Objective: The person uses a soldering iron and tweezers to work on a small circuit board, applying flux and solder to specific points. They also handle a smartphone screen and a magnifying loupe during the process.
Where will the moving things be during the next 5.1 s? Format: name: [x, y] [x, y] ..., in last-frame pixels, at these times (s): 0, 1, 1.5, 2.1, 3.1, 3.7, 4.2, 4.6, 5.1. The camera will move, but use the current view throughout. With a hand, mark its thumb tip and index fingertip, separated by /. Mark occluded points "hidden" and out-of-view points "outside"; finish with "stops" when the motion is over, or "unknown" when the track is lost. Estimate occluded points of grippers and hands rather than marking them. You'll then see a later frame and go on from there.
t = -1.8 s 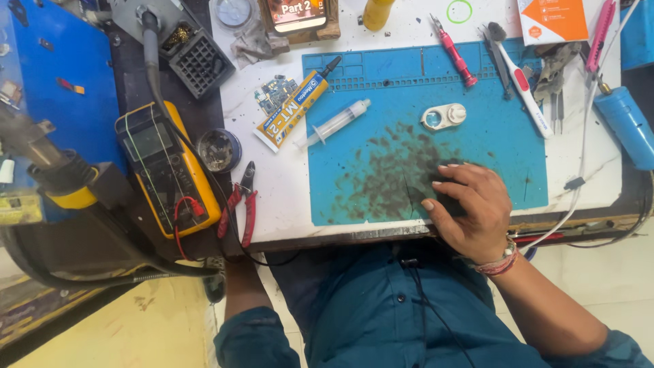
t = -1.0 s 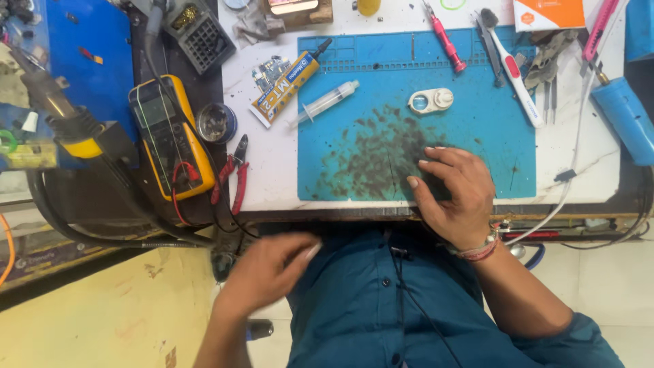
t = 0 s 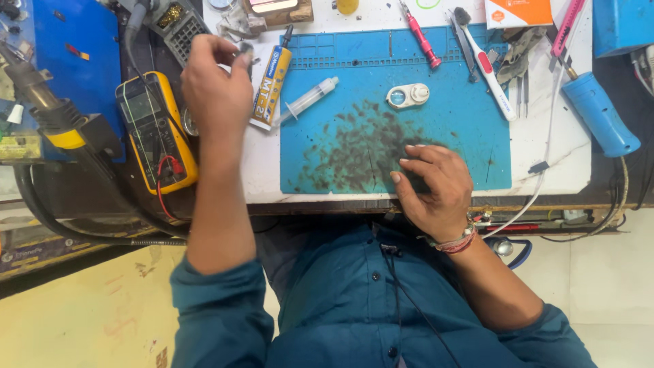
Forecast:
small circuit board: [241, 53] [364, 132] [363, 132] [366, 133] [357, 130] stops
metal tweezers: [464, 48] [464, 48] [464, 48] [454, 36] [392, 123] [392, 122] [435, 79] stops
white and red toothbrush: [484, 63] [484, 63] [484, 63] [484, 63] [484, 63] [484, 63] [476, 64] [474, 69] [411, 100]
left hand: [250, 56]/[235, 57] [369, 155]/[352, 104] [369, 155]/[354, 106] [369, 157]/[355, 110] [361, 152]/[352, 122] [361, 150]/[353, 122] [362, 154]/[352, 122] [355, 154]/[346, 104] [352, 153]/[342, 102]
right hand: [397, 172]/[406, 162] [392, 167]/[400, 155] [390, 167]/[400, 154] [458, 64]/[459, 52] [394, 127]/[392, 118] [391, 126]/[390, 120] [471, 74]/[482, 66] [476, 75]/[486, 66] [408, 101]/[412, 91]

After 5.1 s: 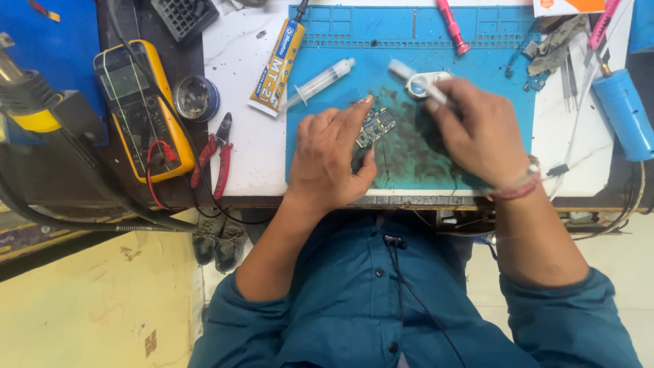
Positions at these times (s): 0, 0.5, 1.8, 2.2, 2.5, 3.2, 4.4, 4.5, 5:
white and red toothbrush: [439, 96] [451, 128] [429, 95] [413, 96] [408, 99] [409, 82] [426, 104] [428, 99] [446, 114]
left hand: [370, 152]/[366, 97] [375, 150]/[372, 103] [377, 152]/[373, 104] [379, 153]/[373, 103] [379, 153]/[373, 101] [380, 154]/[367, 94] [382, 153]/[377, 100] [385, 160]/[374, 101] [387, 167]/[363, 106]
right hand: [436, 98]/[442, 86] [429, 135]/[434, 126] [410, 139]/[414, 133] [411, 136]/[412, 129] [408, 137]/[409, 131] [409, 124]/[412, 119] [395, 145]/[400, 137] [399, 143]/[402, 134] [429, 140]/[419, 128]

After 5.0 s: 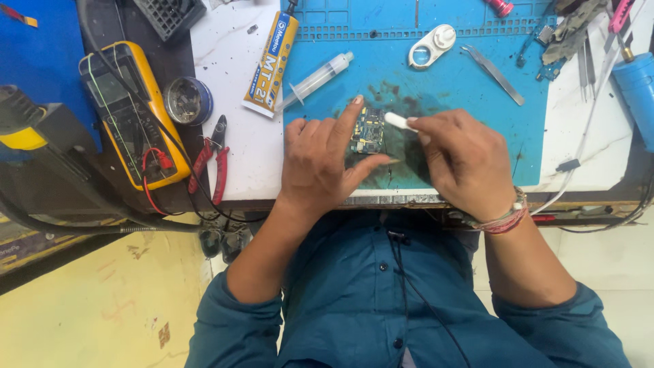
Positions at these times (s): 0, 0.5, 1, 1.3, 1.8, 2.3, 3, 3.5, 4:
white and red toothbrush: [434, 136] [438, 149] [439, 151] [443, 154] [430, 147] [444, 152] [425, 143] [453, 163] [430, 155]
left hand: [383, 163]/[356, 98] [380, 163]/[367, 91] [377, 162]/[365, 92] [378, 161]/[365, 92] [379, 161]/[368, 92] [379, 160]/[368, 93] [380, 161]/[368, 95] [380, 161]/[366, 96] [381, 161]/[371, 109]
right hand: [428, 135]/[416, 122] [410, 151]/[393, 142] [403, 158]/[385, 144] [404, 155]/[387, 143] [398, 156]/[381, 143] [402, 152]/[386, 141] [391, 155]/[377, 141] [412, 169]/[396, 156] [401, 142]/[392, 127]

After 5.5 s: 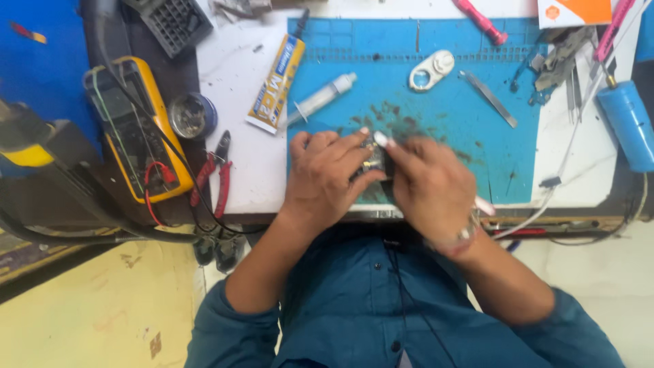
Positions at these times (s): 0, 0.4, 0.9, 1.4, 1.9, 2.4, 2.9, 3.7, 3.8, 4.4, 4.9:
clear flux syringe: [324, 97] [324, 97] [324, 97] [337, 99] [345, 99] [344, 98] [343, 97] [338, 100] [335, 99] [326, 99] [326, 99]
white and red toothbrush: [433, 173] [515, 80] [517, 74] [519, 69] [521, 64] stops
red precision screwdriver: [478, 19] [478, 19] [456, 13] [440, 46] [421, 83] [419, 83] [419, 84] [419, 83] [422, 82] [434, 149] [424, 148]
left hand: [379, 176]/[370, 150] [377, 178]/[373, 140] [357, 153]/[350, 124] [338, 107]/[329, 84] [345, 107]/[344, 81] [344, 106]/[344, 82] [343, 106]/[344, 83] [338, 108]/[342, 84] [338, 109]/[339, 83] [391, 177]/[381, 147] [389, 176]/[381, 151]
right hand: [397, 155]/[386, 135] [500, 80]/[487, 67] [471, 13]/[478, 8] [462, 17]/[458, 4] [412, 88]/[410, 80] [406, 90]/[405, 81] [405, 89]/[402, 83] [408, 89]/[408, 83] [410, 88]/[409, 81] [417, 150]/[415, 142] [416, 155]/[414, 148]

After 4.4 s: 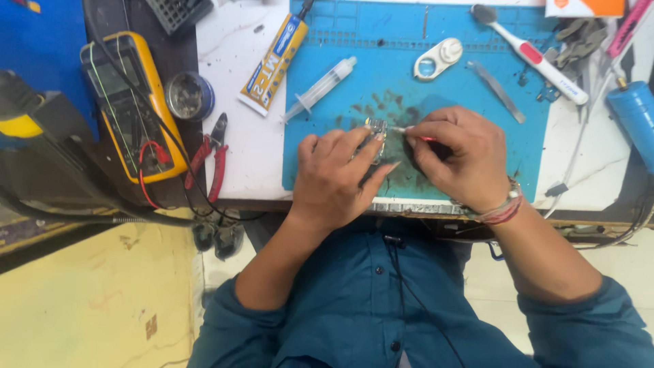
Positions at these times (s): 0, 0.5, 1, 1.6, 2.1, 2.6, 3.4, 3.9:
red precision screwdriver: [429, 138] [422, 137] [422, 136] [423, 137] [455, 99] [447, 118] [425, 132] [431, 138]
left hand: [387, 168]/[377, 137] [385, 168]/[377, 141] [385, 166]/[377, 140] [385, 163]/[379, 137] [382, 171]/[378, 140] [302, 176]/[300, 157] unknown
right hand: [415, 141]/[412, 132] [414, 146]/[411, 139] [416, 144]/[412, 137] [417, 140]/[413, 135] [438, 132]/[441, 118] [447, 130]/[454, 122] [435, 147]/[444, 133] [438, 151]/[446, 135]

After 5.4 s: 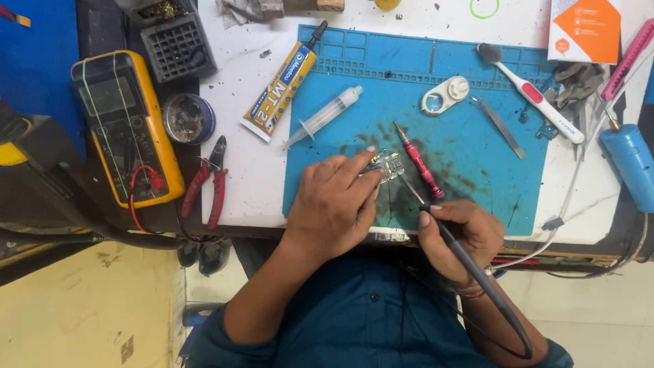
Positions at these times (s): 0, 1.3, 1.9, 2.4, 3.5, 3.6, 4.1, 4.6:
small circuit board: [386, 166] [383, 167] [383, 168] [383, 167] [379, 154] stops
left hand: [373, 194]/[379, 172] [371, 195]/[376, 174] [371, 194]/[376, 175] [370, 195]/[376, 175] [359, 191]/[370, 169] stops
right hand: [426, 212]/[438, 208] [416, 210]/[426, 208] [414, 211]/[424, 209] [413, 212]/[424, 209] [411, 211]/[421, 207] stops

